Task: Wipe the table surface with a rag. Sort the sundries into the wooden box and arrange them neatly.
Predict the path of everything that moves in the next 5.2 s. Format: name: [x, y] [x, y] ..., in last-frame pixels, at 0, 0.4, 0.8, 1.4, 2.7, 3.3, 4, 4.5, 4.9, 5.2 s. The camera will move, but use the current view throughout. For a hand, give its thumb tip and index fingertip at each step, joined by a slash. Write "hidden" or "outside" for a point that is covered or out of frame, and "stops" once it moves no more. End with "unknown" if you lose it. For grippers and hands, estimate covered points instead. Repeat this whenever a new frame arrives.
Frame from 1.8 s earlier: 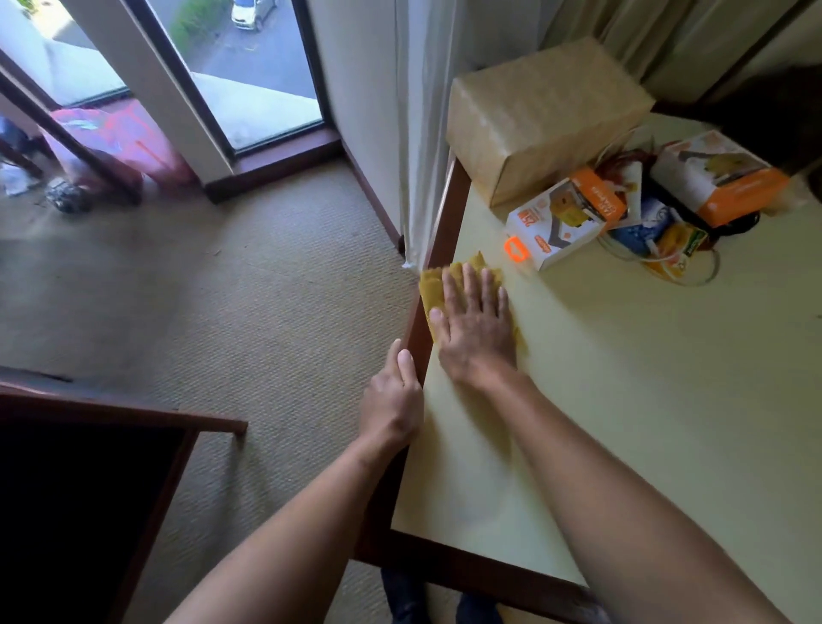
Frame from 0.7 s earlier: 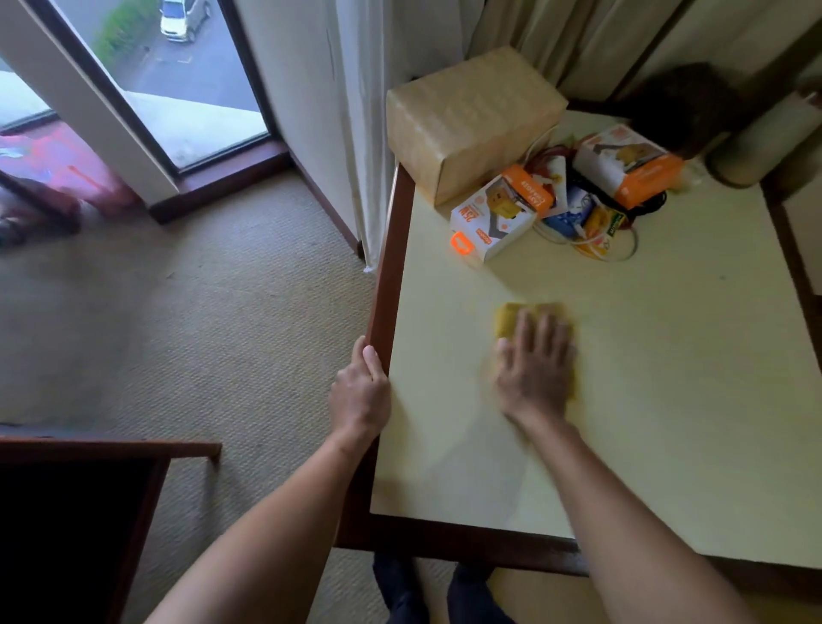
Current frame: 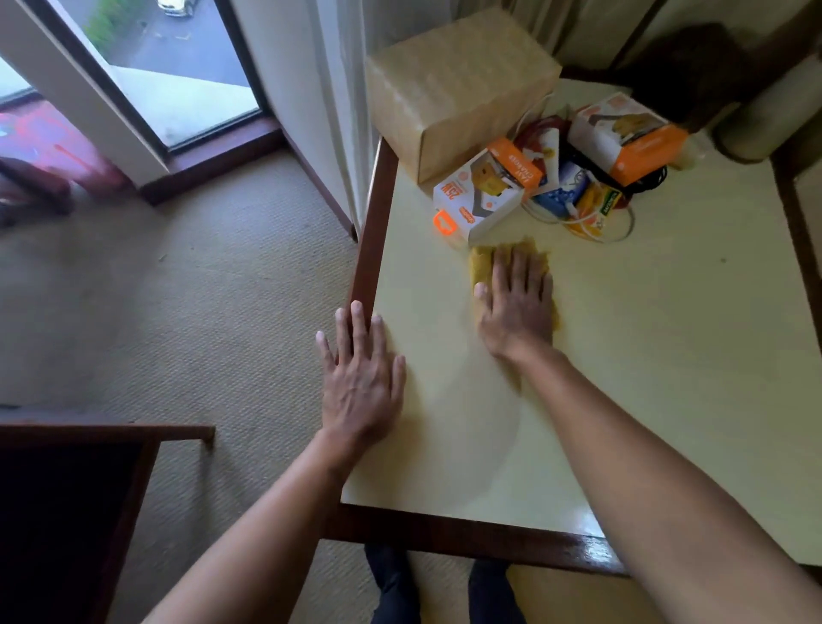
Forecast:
yellow rag: [512, 283] [660, 283] [718, 279] [775, 246] [787, 483] outside outside stops
left hand: [398, 358]/[373, 319] [533, 349]/[517, 306] [620, 323]/[601, 277] [643, 322]/[619, 277] [624, 467]/[600, 418] [637, 478]/[603, 423] [639, 424]/[621, 403] [499, 144]/[495, 150] [436, 67]/[400, 103] [434, 63]/[404, 87]
right hand: [487, 283]/[510, 254] [635, 279]/[660, 258] [695, 275]/[711, 249] [753, 239]/[762, 215] [762, 485]/[783, 448] outside [781, 456]/[768, 428] [618, 128]/[601, 137] [546, 38]/[554, 43] [538, 50]/[540, 52]

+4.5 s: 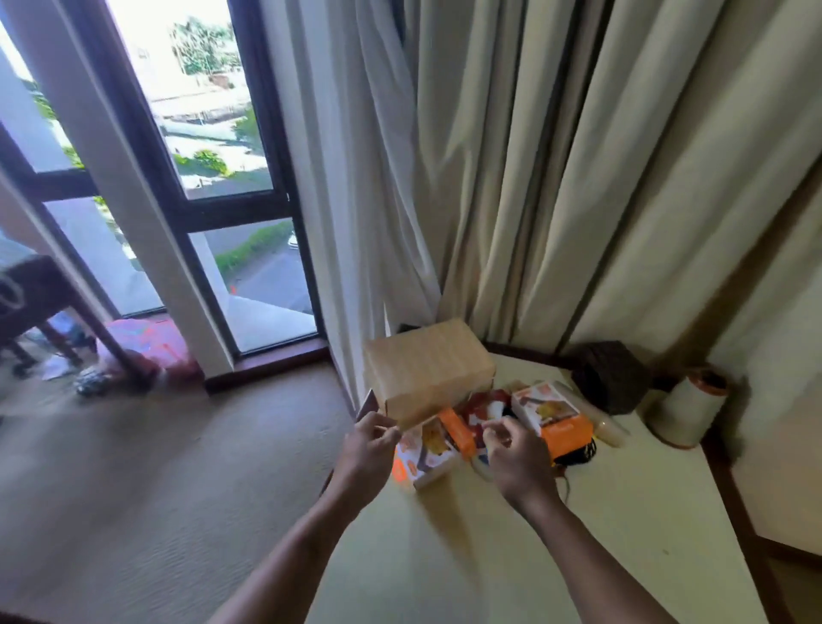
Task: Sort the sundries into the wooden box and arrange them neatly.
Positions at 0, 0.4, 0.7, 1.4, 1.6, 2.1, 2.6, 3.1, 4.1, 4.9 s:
wooden box: [428, 369] [423, 369] [423, 365] [487, 396] [517, 567] outside outside outside stops
orange and white charger box: [432, 448] [432, 448] [432, 448] [432, 448] [432, 448] [432, 448] [432, 448] [436, 436] [469, 505] outside
orange and white charger box: [551, 418] [551, 418] [551, 418] [551, 418] [551, 418] [551, 418] [551, 418] [547, 412] [576, 509] outside
left hand: [402, 428]/[403, 431] [395, 357]/[376, 370] [397, 353]/[381, 361] [352, 328]/[411, 375] [433, 453]/[451, 485] outside/[432, 621] outside/[437, 586] [457, 467]/[447, 414] [511, 496]/[464, 428] outside
right hand: [489, 426]/[480, 429] [475, 344]/[486, 344] [474, 348]/[480, 346] [610, 413]/[591, 402] [720, 591]/[649, 574] outside outside [532, 438]/[569, 419] [583, 574]/[626, 510] outside

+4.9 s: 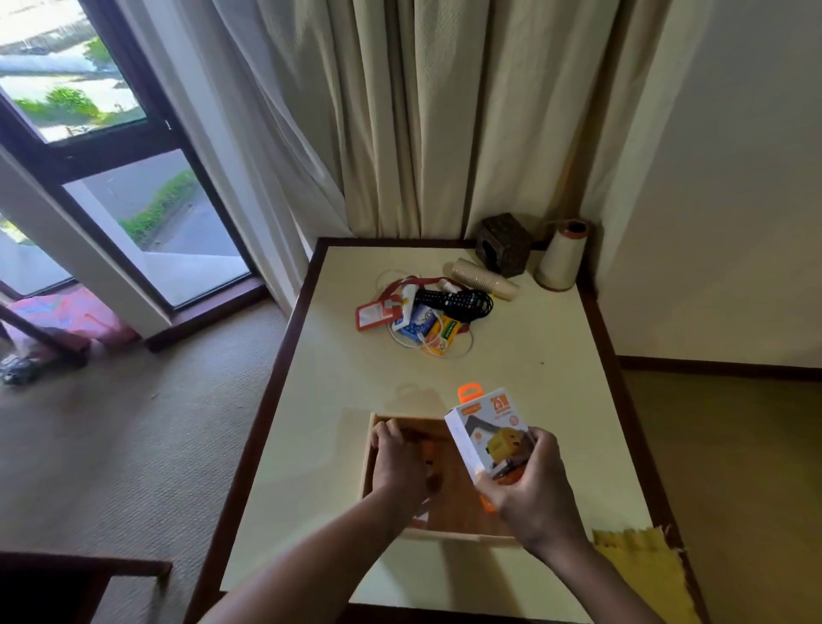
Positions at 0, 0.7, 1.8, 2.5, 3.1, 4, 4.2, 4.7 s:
orange and white charger box: [419, 479] [411, 477] [411, 477] [400, 471] stops
orange and white charger box: [491, 440] [469, 479] [460, 475] [460, 485] stops
blue soap packet: [416, 323] [416, 323] [416, 323] [416, 323] [428, 324] [419, 288] [427, 321] [442, 479]
yellow soap packet: [442, 335] [442, 335] [442, 335] [442, 335] [435, 329] [478, 310] [480, 339] [499, 465]
left hand: [433, 472]/[403, 450] [407, 485]/[421, 439] [415, 515]/[416, 440] [403, 350]/[410, 346] [418, 321]/[429, 303] [412, 292]/[416, 278] [424, 317]/[423, 299] [452, 460]/[451, 458]
right hand: [478, 476]/[520, 434] [487, 467]/[439, 442] [443, 482]/[466, 439] [475, 366]/[468, 371] [427, 332]/[437, 307] [475, 315]/[485, 303] [481, 340]/[489, 323] [508, 456]/[505, 450]

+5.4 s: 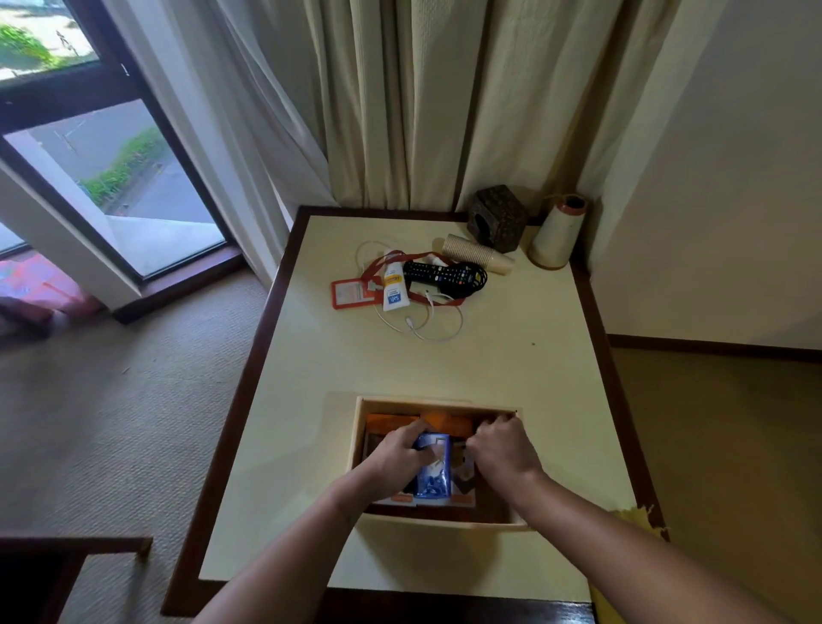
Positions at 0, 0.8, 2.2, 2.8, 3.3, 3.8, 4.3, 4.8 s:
blue soap packet: [433, 466] [471, 445] [489, 437] stops
white lotion tube: [394, 286] [394, 286] [394, 286] [395, 283] [396, 275] [391, 295] [403, 392] [429, 431]
black remote control: [442, 275] [442, 275] [442, 275] [438, 272] [432, 279] [454, 277] [426, 462] [424, 474]
left hand: [441, 445]/[441, 440] [475, 442]/[462, 424] [471, 430]/[479, 435] [400, 280]/[393, 275] [407, 283]/[386, 276] [398, 279]/[395, 285] [387, 420]/[399, 377] [387, 460]/[411, 417]
right hand: [487, 440]/[492, 443] [515, 407]/[511, 400] [517, 402]/[502, 401] [455, 282]/[452, 283] [423, 286]/[438, 259] [454, 281]/[467, 277] [438, 477]/[434, 435] [450, 488]/[450, 449]

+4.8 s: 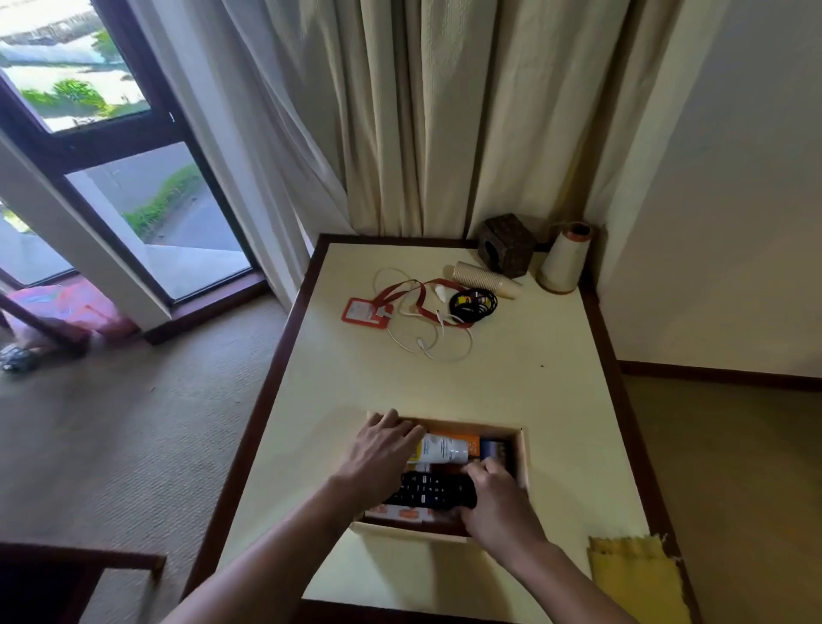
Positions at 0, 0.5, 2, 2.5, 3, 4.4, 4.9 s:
black remote control: [430, 490] [434, 471] hidden hidden [427, 475] stops
stack of paper cups: [487, 280] [487, 280] [485, 277] [496, 260] [520, 350] [455, 432] [422, 503]
small white bottle: [443, 293] [443, 293] [453, 295] [454, 280] [467, 393] hidden hidden
left hand: [395, 475]/[419, 433] [413, 477]/[420, 440] [436, 287]/[441, 286] [454, 274]/[458, 269] [476, 393]/[476, 389] [407, 496]/[411, 466] [385, 413]/[387, 402]
right hand: [455, 504]/[456, 466] [457, 484]/[459, 454] [481, 289]/[487, 269] [491, 276]/[507, 255] [505, 355]/[523, 334] [458, 459]/[466, 398] [418, 514]/[415, 469]

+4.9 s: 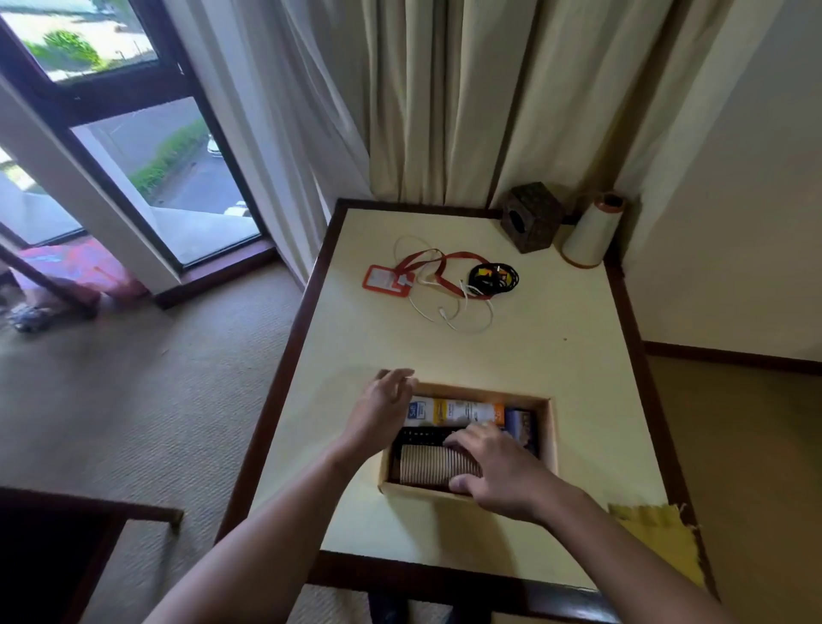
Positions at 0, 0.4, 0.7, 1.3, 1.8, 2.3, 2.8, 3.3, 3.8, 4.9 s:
red badge holder with lanyard: [387, 280] [387, 280] [387, 280] [387, 280] [393, 283] [398, 283] [443, 289] [456, 419] [451, 425] [408, 188]
yellow-capped glue stick: [492, 275] [492, 275] [492, 275] [492, 275] [480, 273] [481, 271] [498, 259] [539, 453] [526, 460] [528, 472]
left hand: [413, 379]/[413, 369] [415, 378]/[419, 384] [412, 376]/[421, 380] [385, 288]/[397, 278] [385, 293]/[388, 270] [392, 287]/[392, 279] [445, 294]/[447, 286] [462, 421]/[464, 413] [460, 423]/[461, 412] [423, 193]/[415, 179]
right hand: [449, 477]/[443, 434] [432, 480]/[425, 443] [434, 459]/[427, 437] [493, 273]/[491, 277] [483, 275]/[485, 265] [483, 279]/[484, 270] [505, 261]/[508, 249] [526, 459]/[521, 444] [523, 459]/[511, 442] [533, 274]/[515, 280]

